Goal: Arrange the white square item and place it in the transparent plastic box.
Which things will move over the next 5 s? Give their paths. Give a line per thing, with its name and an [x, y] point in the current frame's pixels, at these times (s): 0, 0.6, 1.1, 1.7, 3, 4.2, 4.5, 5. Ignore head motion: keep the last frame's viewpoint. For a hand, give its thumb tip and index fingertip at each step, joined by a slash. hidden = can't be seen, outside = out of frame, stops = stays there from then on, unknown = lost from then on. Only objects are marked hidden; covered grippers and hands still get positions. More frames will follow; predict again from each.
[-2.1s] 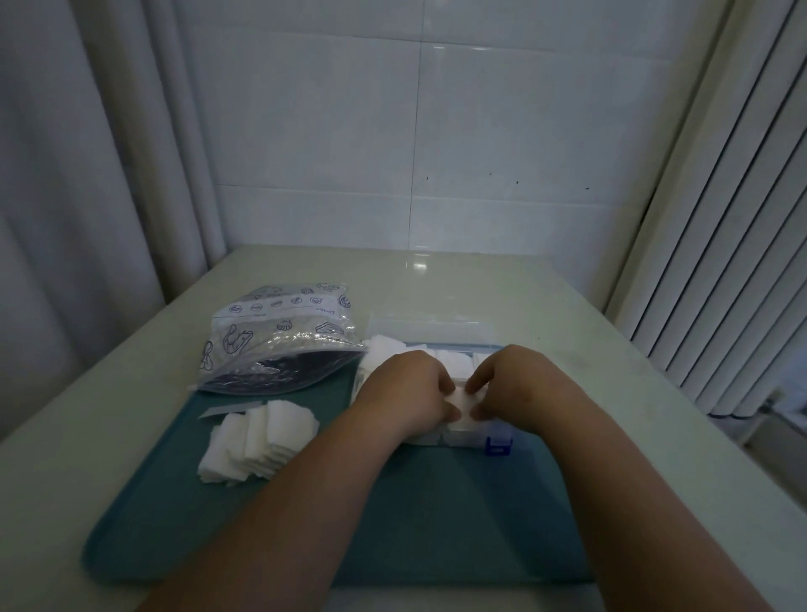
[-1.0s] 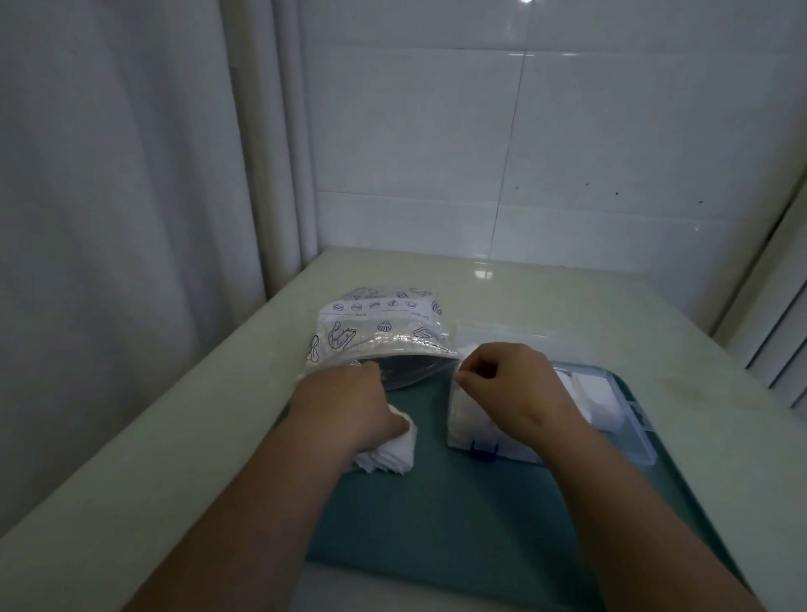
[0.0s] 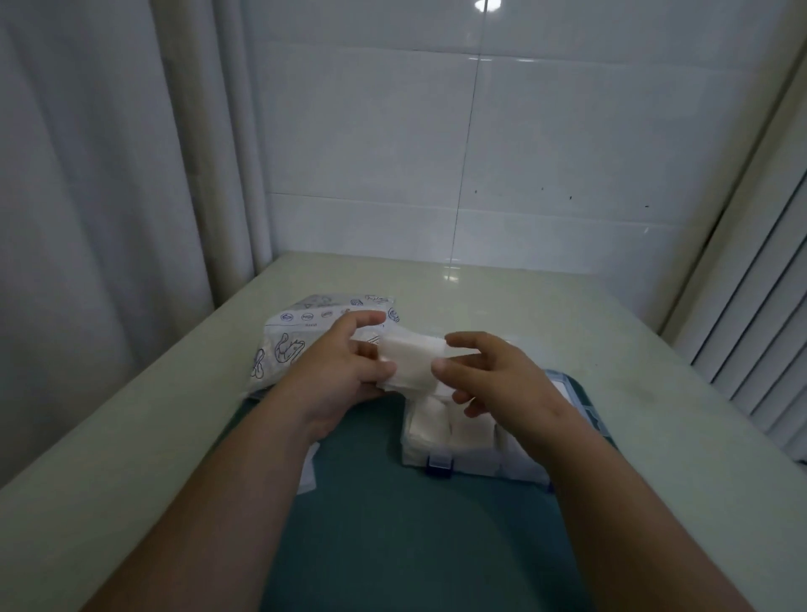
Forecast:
thick stack of white cotton pads: [412, 361] [419, 377] [431, 382] [426, 381] [428, 385] [425, 388] [428, 387] [436, 349]
left hand: [394, 371]/[390, 321] [410, 342]/[419, 349] [409, 350]/[426, 357] [406, 343]/[418, 356] [402, 347]/[414, 361] [397, 343]/[416, 360] [407, 341]/[421, 362] [430, 348]/[412, 322]
right hand: [434, 360]/[443, 337] [418, 404]/[424, 369] [425, 391]/[434, 371] [410, 399]/[429, 350] [425, 378]/[431, 368] [419, 402]/[427, 380] [423, 396]/[431, 375] [447, 352]/[461, 347]

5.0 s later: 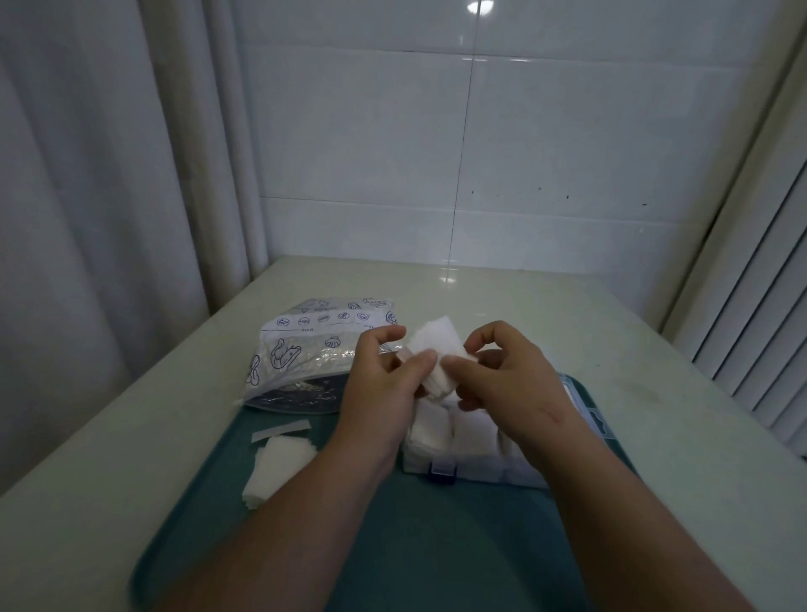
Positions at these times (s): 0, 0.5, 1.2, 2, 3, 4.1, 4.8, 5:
thick stack of white cotton pads: [436, 353] [442, 361] [430, 390] [402, 361] [436, 368] [430, 370] [422, 369] [423, 369]
left hand: [430, 352]/[411, 326] [430, 347]/[420, 329] [408, 357]/[425, 360] [418, 339]/[406, 314] [416, 326]/[452, 341] [448, 352]/[453, 343] [435, 353]/[448, 342] [440, 353]/[457, 349]
right hand: [448, 356]/[462, 351] [451, 353]/[466, 340] [427, 406]/[428, 367] [441, 367]/[467, 332] [407, 417]/[439, 294] [401, 431]/[429, 296] [424, 404]/[443, 353] [422, 406]/[444, 354]

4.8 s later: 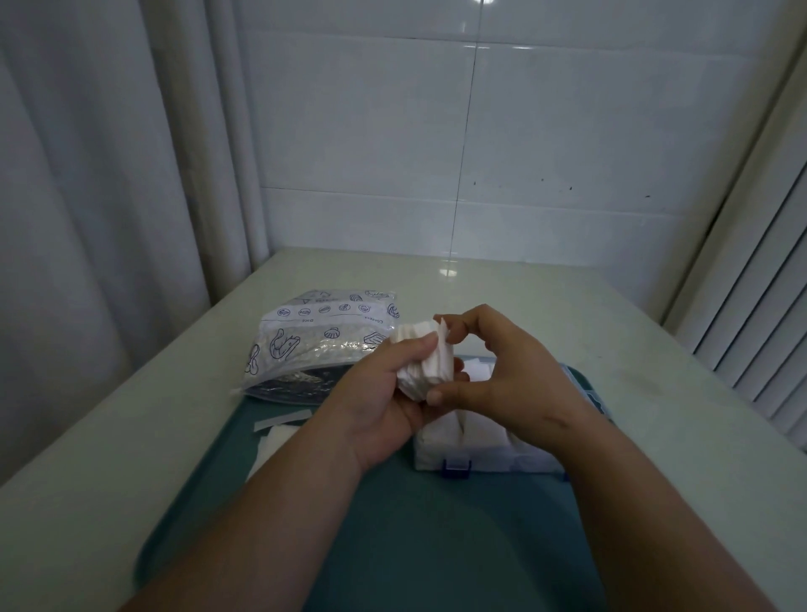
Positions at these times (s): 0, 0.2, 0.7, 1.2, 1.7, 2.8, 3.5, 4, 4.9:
thick stack of white cotton pads: [425, 358] [426, 358] [429, 362] [414, 354] [432, 370] [442, 355] [421, 381] [446, 345] [591, 407]
left hand: [438, 342]/[451, 332] [443, 342]/[460, 339] [448, 343]/[459, 343] [434, 371]/[434, 351] [434, 315]/[463, 358] [425, 351]/[422, 311] [407, 384]/[412, 354] [444, 351]/[418, 325] [570, 388]/[564, 374]
right hand: [426, 394]/[446, 343] [424, 395]/[447, 343] [422, 387]/[440, 322] [480, 346]/[472, 328] [435, 368]/[445, 329] [446, 350]/[465, 323] [434, 376]/[434, 362] [463, 352]/[474, 339] [591, 383]/[600, 379]

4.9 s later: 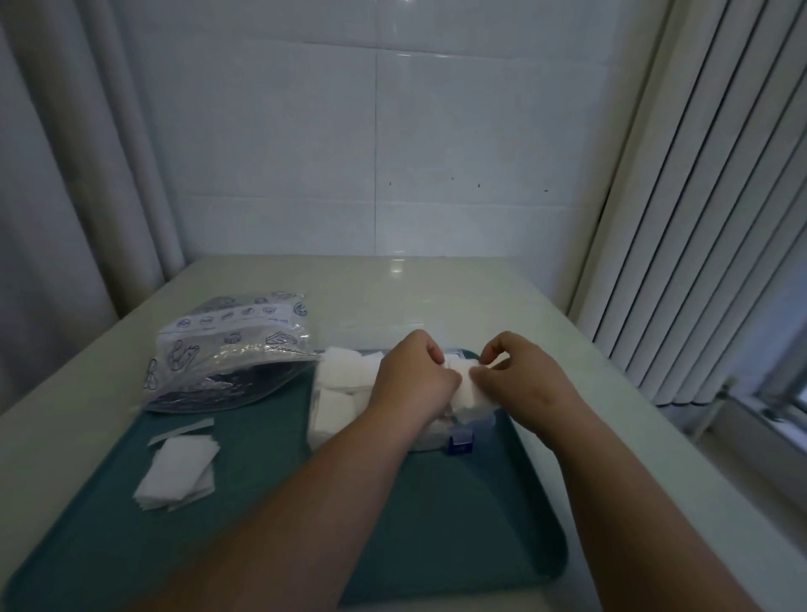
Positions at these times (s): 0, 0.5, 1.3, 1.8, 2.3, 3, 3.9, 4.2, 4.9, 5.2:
thick stack of white cotton pads: [467, 385] [464, 406] [458, 411] [454, 413] [448, 407] stops
thin stack of white cotton pads: [178, 471] [178, 471] [178, 471] [178, 471] [178, 471] [200, 473] [271, 386] [323, 361] [338, 374] [352, 348]
left hand: [453, 370]/[445, 358] [439, 381]/[441, 369] [450, 407]/[440, 397] [451, 407]/[440, 394] [402, 367]/[417, 358] [208, 399]/[221, 405] [274, 364]/[274, 351] [314, 334]/[320, 320] [302, 334]/[318, 342] [292, 325]/[293, 323]
right hand: [473, 364]/[479, 359] [470, 389]/[463, 383] [472, 407]/[456, 395] [464, 410]/[461, 397] [435, 360]/[431, 362] [350, 355]/[340, 356] [346, 353]/[338, 355] [338, 352]/[350, 357] [327, 376]/[351, 350] [348, 355]/[349, 333]

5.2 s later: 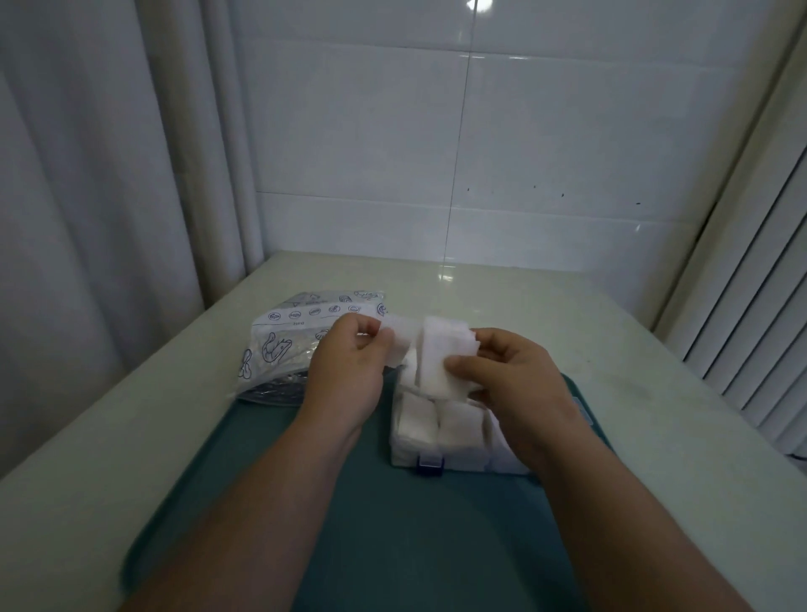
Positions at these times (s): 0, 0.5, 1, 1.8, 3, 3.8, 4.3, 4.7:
thin stack of white cotton pads: [443, 357] [440, 357] [417, 366] [414, 380] [426, 359] [444, 351] [434, 366] [431, 368]
left hand: [390, 327]/[392, 326] [410, 351]/[422, 344] [394, 375]/[404, 363] [395, 347]/[413, 353] [406, 357]/[410, 350] [400, 357]/[401, 349] [412, 379]/[423, 351] [406, 372]/[419, 361]
right hand: [448, 364]/[449, 341] [447, 360]/[445, 341] [423, 365]/[442, 348] [413, 392]/[415, 347] [467, 350]/[456, 354] [491, 345]/[484, 339] [450, 351]/[446, 345] [432, 363]/[445, 336]

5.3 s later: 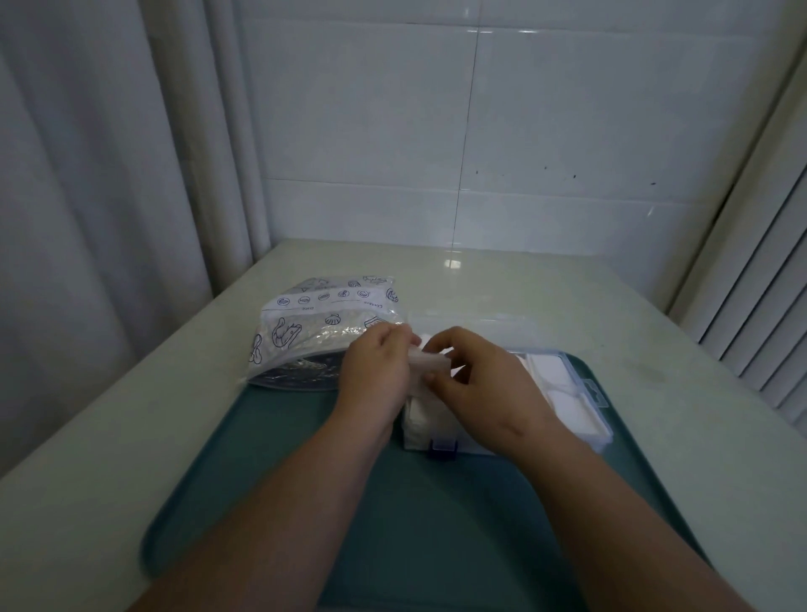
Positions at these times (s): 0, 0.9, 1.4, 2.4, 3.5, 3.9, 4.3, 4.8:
thin stack of white cotton pads: [429, 366] [428, 375] [427, 373] [427, 366] [428, 364] [427, 373] [444, 333] [423, 350]
left hand: [407, 328]/[421, 341] [408, 327]/[423, 337] [406, 328]/[421, 336] [404, 315]/[412, 322] [396, 318]/[411, 336] [398, 324]/[416, 342] [424, 330]/[423, 314] [404, 323]/[422, 316]
right hand: [427, 365]/[424, 344] [429, 375]/[447, 359] [432, 363]/[436, 341] [435, 357]/[425, 349] [436, 354]/[440, 344] [435, 358]/[433, 350] [456, 350]/[470, 334] [435, 351]/[437, 333]

